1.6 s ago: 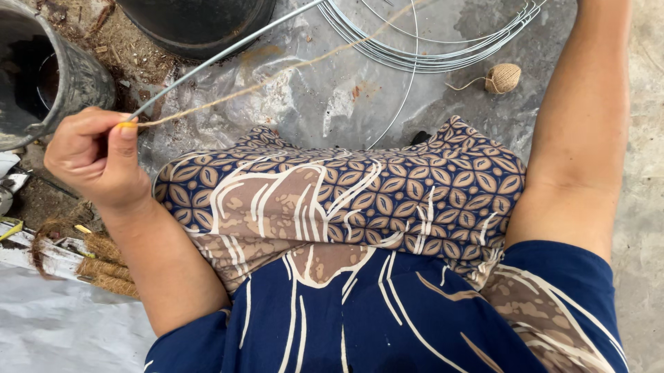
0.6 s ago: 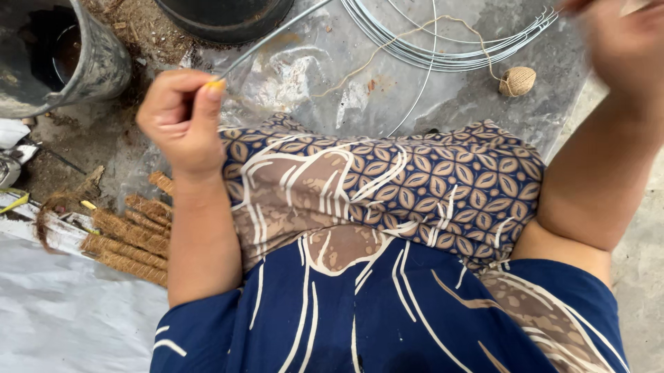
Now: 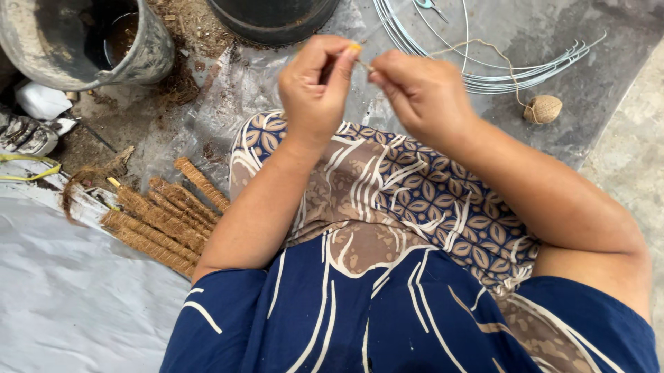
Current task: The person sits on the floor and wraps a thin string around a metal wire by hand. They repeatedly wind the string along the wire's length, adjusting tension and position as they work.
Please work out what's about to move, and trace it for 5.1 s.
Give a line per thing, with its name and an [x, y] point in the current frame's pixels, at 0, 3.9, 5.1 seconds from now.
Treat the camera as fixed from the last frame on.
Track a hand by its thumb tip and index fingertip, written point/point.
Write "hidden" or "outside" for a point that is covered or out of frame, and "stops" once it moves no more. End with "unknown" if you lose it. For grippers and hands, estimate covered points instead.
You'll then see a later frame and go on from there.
long metal wire: [365, 65] [390, 55] [507, 77]
thin jute string: [456, 47] [411, 92] [396, 103]
left hand: [353, 50]/[352, 49] [345, 86]/[343, 87] [400, 110]/[383, 109]

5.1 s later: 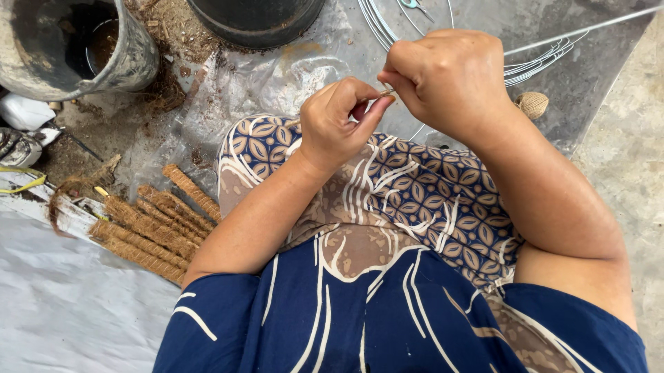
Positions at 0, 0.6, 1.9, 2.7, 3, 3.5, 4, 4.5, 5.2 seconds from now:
long metal wire: [514, 51] [440, 68] [452, 28] [479, 54] [476, 54] [544, 62] [538, 82] [555, 93] [543, 101]
thin jute string: [388, 89] [424, 63] [420, 100] [425, 95] [451, 94] [391, 82] [400, 88] [412, 89] [405, 94]
left hand: [393, 96]/[374, 96] [383, 85]/[379, 84] [331, 68]/[328, 71] [380, 81]/[371, 84] [380, 80]/[373, 80] [390, 86]/[377, 89] [400, 116]/[382, 74] [389, 114]/[381, 92] [399, 107]/[393, 105]
right hand: [388, 76]/[415, 80] [457, 39]/[462, 24] unknown

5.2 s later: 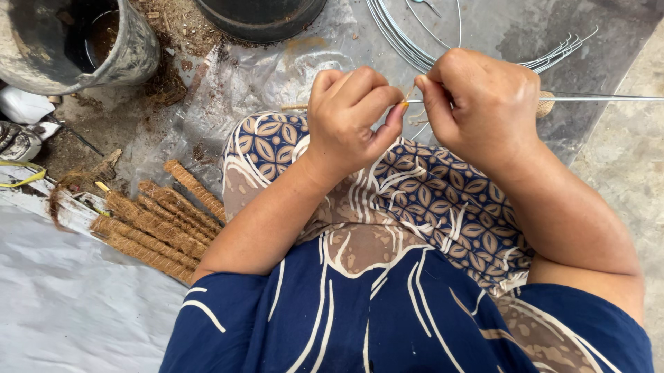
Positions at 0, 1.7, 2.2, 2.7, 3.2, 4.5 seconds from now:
long metal wire: [545, 98] [439, 78] [426, 64] [305, 27] [290, 29] [498, 75]
thin jute string: [411, 91] [419, 69] [395, 60] [379, 86] [370, 98] [381, 93]
left hand: [405, 104]/[399, 102] [382, 87]/[379, 84] [285, 91]/[276, 90] [167, 88]/[155, 90] [235, 77]/[225, 81] [380, 106]/[370, 105]
right hand: [425, 81]/[445, 92] [464, 63]/[469, 65] unknown

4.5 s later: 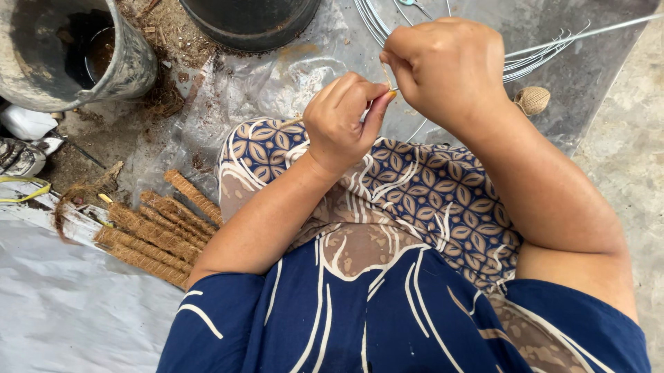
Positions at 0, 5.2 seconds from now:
long metal wire: [514, 53] [387, 13]
thin jute string: [390, 79] [425, 78]
left hand: [389, 92]/[380, 91] [328, 49]/[319, 55]

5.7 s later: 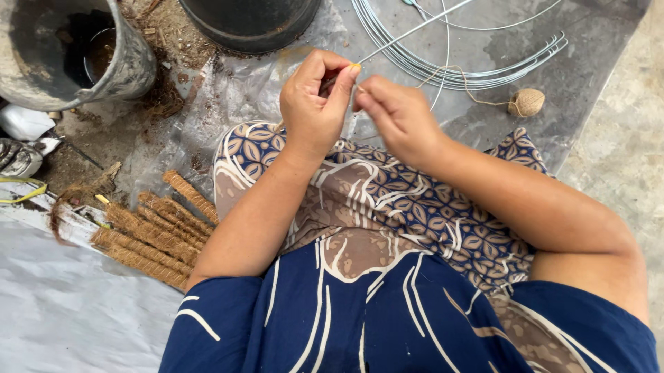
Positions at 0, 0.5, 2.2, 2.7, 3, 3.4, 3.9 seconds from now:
long metal wire: [410, 32] [504, 53] [313, 46] [288, 50] [289, 50] [279, 49] [395, 40]
thin jute string: [436, 73] [382, 83] [373, 63] [370, 88] [366, 93] [368, 85] [401, 78]
left hand: [355, 68]/[348, 73] [374, 91]/[365, 93] [229, 86]/[221, 92] [183, 106]/[172, 105] [187, 105]/[176, 107] [211, 98]/[202, 102] [344, 72]/[340, 73]
right hand: [357, 98]/[354, 100] [393, 65]/[411, 74] unknown

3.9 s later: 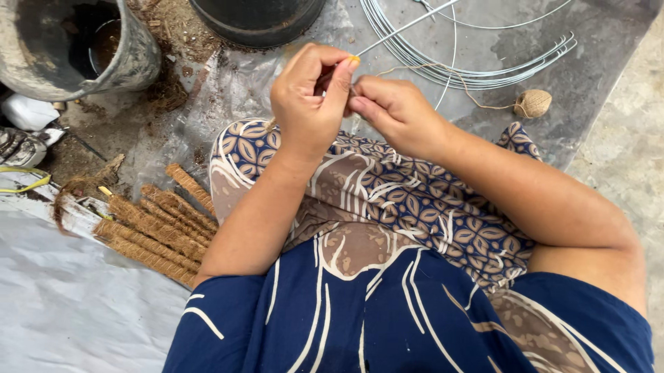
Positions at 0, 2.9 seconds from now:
long metal wire: [405, 28] [410, 44]
left hand: [351, 61]/[348, 62] [345, 75]/[344, 78]

